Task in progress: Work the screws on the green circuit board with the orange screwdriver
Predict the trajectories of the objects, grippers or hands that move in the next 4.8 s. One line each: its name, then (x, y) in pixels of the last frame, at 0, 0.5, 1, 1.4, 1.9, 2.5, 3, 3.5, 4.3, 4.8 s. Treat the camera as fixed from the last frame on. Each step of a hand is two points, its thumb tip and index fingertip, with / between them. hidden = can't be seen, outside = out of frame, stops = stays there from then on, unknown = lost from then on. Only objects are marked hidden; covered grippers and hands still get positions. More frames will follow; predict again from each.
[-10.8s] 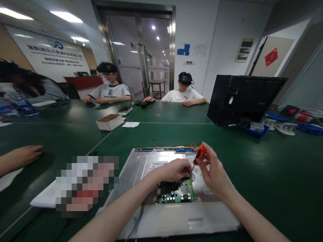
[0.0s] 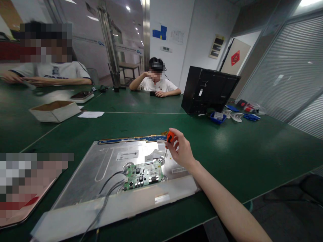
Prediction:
right hand: (167, 142)/(169, 130) (167, 142)/(169, 130) (168, 142)/(170, 129) (168, 141)/(171, 129) (165, 144)/(168, 131) (162, 146)/(165, 133) stops

